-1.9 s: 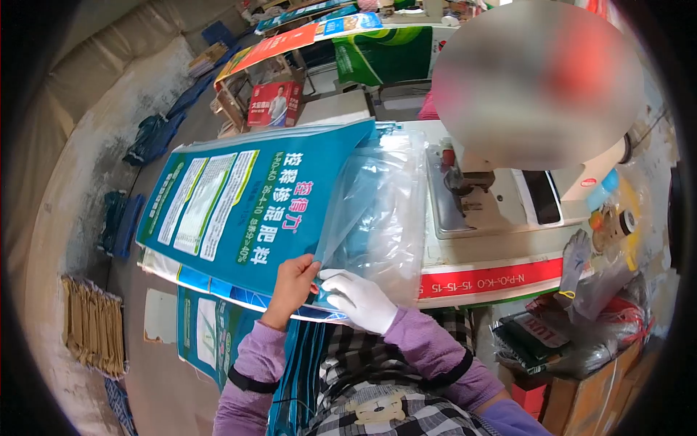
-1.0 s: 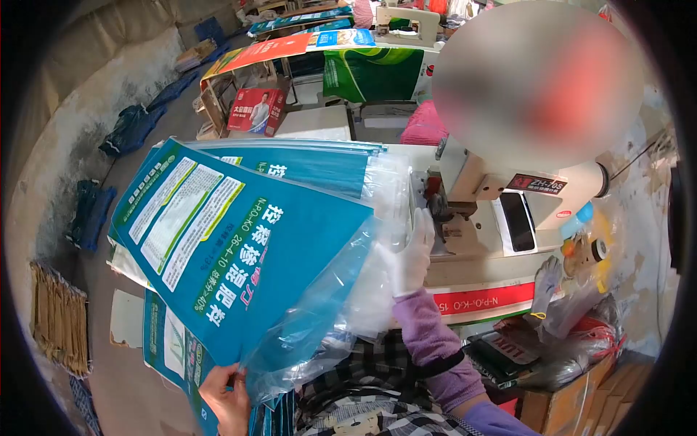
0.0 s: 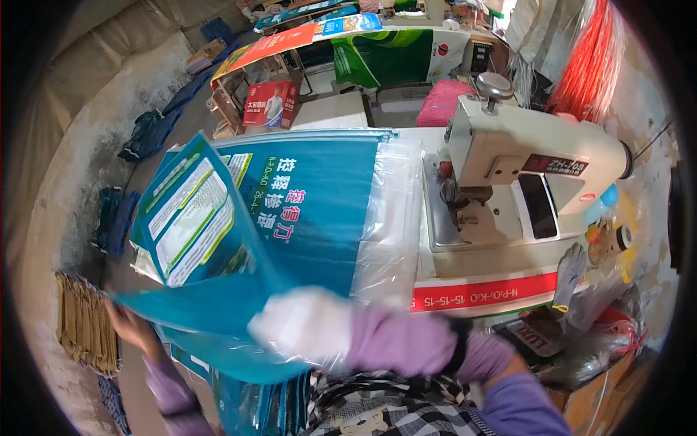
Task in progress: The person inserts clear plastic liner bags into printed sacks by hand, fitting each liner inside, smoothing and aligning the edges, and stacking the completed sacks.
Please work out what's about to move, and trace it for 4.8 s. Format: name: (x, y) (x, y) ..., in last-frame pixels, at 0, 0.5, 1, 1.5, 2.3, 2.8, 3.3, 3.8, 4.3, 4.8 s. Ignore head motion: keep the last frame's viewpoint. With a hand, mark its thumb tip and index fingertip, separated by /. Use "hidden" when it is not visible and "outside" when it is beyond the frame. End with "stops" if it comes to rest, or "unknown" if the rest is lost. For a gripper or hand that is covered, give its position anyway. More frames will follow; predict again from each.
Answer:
teal printed sack with clear liner: (218, 272) (358, 248) (389, 248) (383, 164) (393, 225) (412, 233) (384, 193) (355, 216) (384, 222) (375, 217)
left hand: (134, 293)/(130, 279) (422, 189)/(429, 194) (425, 196)/(434, 200) (365, 267)/(372, 260) (399, 363)/(399, 356) (403, 236)/(420, 223) (469, 329)/(475, 299) (440, 356)/(459, 328) (442, 343)/(438, 333) (411, 307)/(413, 304)
right hand: (282, 332)/(271, 323) (462, 334)/(468, 319) (466, 337)/(457, 332) (438, 257)/(438, 243) (431, 352)/(440, 323) (441, 322)/(458, 286) (442, 258)/(455, 230) (446, 283)/(440, 277) (426, 346)/(425, 323) (440, 298)/(456, 265)

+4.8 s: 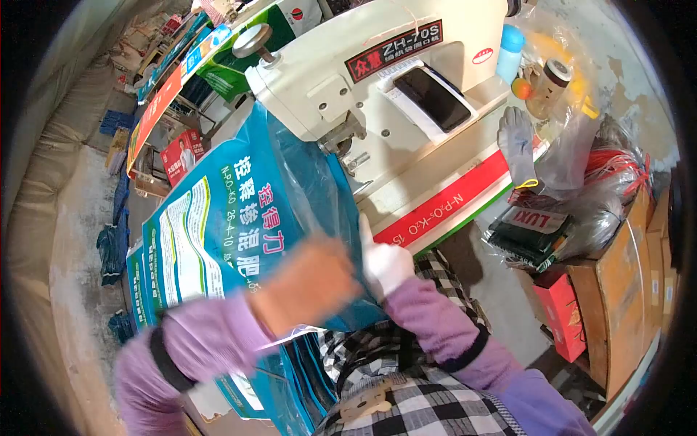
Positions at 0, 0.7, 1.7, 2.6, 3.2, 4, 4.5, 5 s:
teal printed sack with clear liner: (248, 223) (242, 207) (227, 250) (246, 242) (197, 252) (173, 337) (247, 408) (236, 391)
left hand: (324, 283)/(325, 279) (167, 193)/(176, 146) (358, 205)/(365, 182) (301, 344)/(281, 311) (194, 331)/(183, 316) (217, 429)/(220, 420) outside (228, 336)/(242, 350)
right hand: (371, 252)/(367, 211) (362, 218)/(355, 181) (346, 339)/(365, 332) (386, 295)/(398, 292) (277, 323)/(287, 315) (217, 289)/(205, 292) (287, 341)/(287, 334) (309, 358)/(300, 353)

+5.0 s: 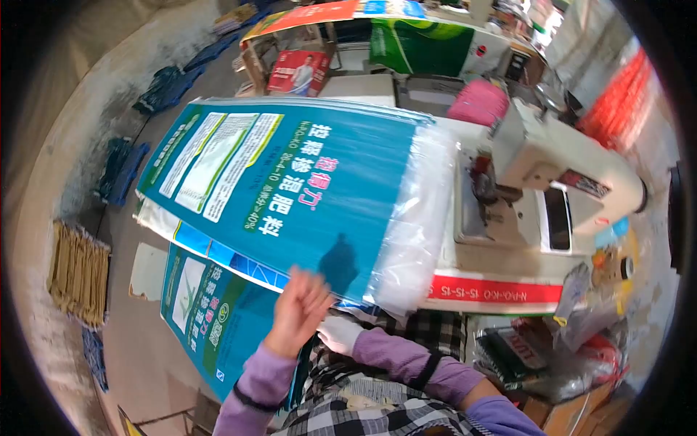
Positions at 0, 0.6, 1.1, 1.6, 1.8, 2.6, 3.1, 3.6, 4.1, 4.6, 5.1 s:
teal printed sack with clear liner: (283, 185) (283, 185) (283, 185) (283, 185) (283, 185) (284, 176) (288, 176) (283, 180) (281, 178) (278, 184) (281, 219)
left hand: (295, 270)/(301, 295) (376, 235)/(378, 255) (365, 245)/(372, 261) (356, 243)/(359, 267) (360, 243)/(361, 268) (394, 245)/(386, 237) (379, 257)/(380, 255) (323, 244)/(327, 244) (343, 265)/(336, 262) (337, 265)/(321, 269) (252, 349)/(255, 335)
right hand: (321, 333)/(314, 323) (401, 327)/(394, 316) (407, 332)/(401, 320) (404, 335)/(398, 322) (405, 336)/(399, 323) (412, 326)/(406, 314) (412, 229)/(416, 234) (402, 266)/(413, 256) (356, 263)/(359, 260) (344, 284)/(335, 279) (424, 207)/(442, 194)

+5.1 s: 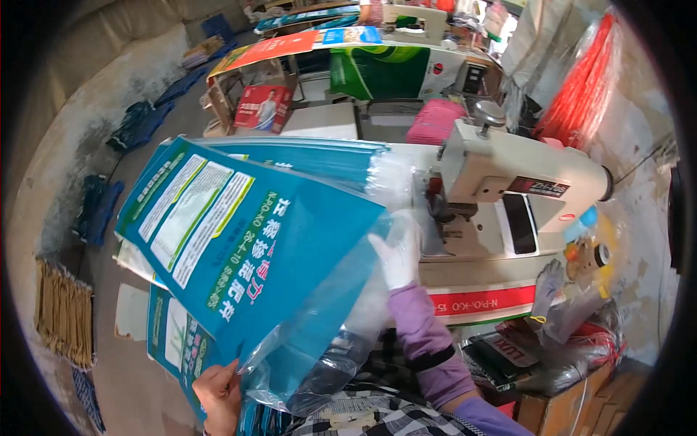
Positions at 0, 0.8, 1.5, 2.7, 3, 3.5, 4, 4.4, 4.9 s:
teal printed sack with clear liner: (251, 256) (236, 244) (298, 214) (368, 190) (345, 201) (339, 194) (360, 223) (374, 226) (380, 228)
left hand: (232, 376)/(233, 363) (161, 329)/(155, 313) (416, 204)/(423, 206) (378, 303)/(404, 290) (423, 313)/(435, 271) (424, 257)/(432, 245) (373, 319)/(385, 305) (412, 348)/(415, 334) (393, 336)/(394, 320)
right hand: (378, 235)/(394, 221) (319, 290)/(314, 285) (442, 344)/(447, 332) (423, 265)/(425, 249) (414, 290)/(410, 276) (377, 300)/(385, 281) (418, 327)/(411, 311) (420, 306)/(407, 301) (405, 331)/(405, 305)

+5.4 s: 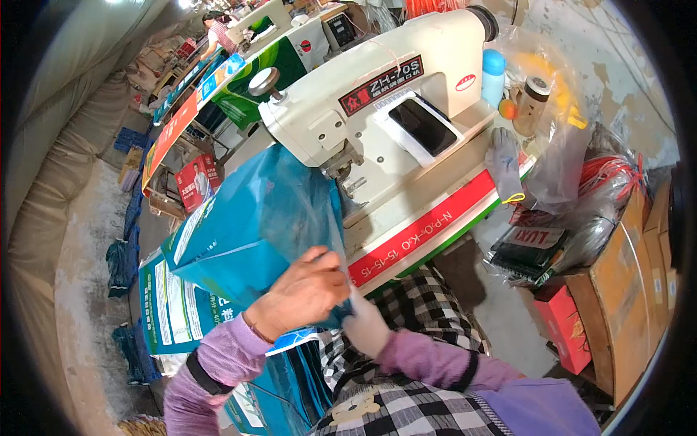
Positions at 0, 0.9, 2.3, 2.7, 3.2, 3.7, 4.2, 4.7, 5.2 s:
teal printed sack with clear liner: (256, 234) (288, 214) (263, 259) (258, 244) (254, 220) (230, 217) (209, 261) (231, 273) (246, 278)
left hand: (331, 310)/(337, 304) (280, 257)/(285, 230) (380, 350)/(359, 341) (346, 310)/(342, 296) (291, 281)/(315, 244) (156, 207)/(156, 202) (330, 343)/(361, 328) (324, 217)/(324, 199) (363, 346)/(362, 319)
right hand: (352, 314)/(346, 276) (370, 291)/(367, 255) (380, 311)/(372, 291) (366, 269)/(366, 231) (348, 224)/(346, 194) (323, 268)/(322, 250) (326, 351)/(317, 322) (348, 331)/(371, 334) (395, 306)/(402, 310)

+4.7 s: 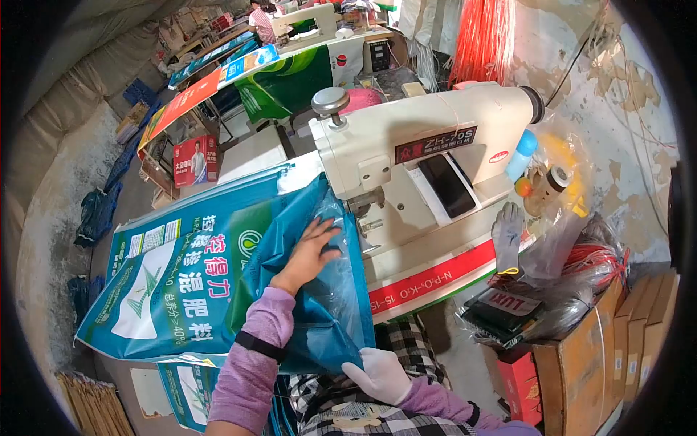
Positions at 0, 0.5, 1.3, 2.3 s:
teal printed sack with clear liner: (229, 283) (244, 292) (186, 285) (185, 434)
left hand: (334, 249)/(338, 230) (351, 382)/(357, 358) (165, 351)/(159, 346) outside
right hand: (345, 368)/(363, 373) (387, 350)/(390, 353) (242, 347)/(255, 337) (230, 378)/(227, 377)

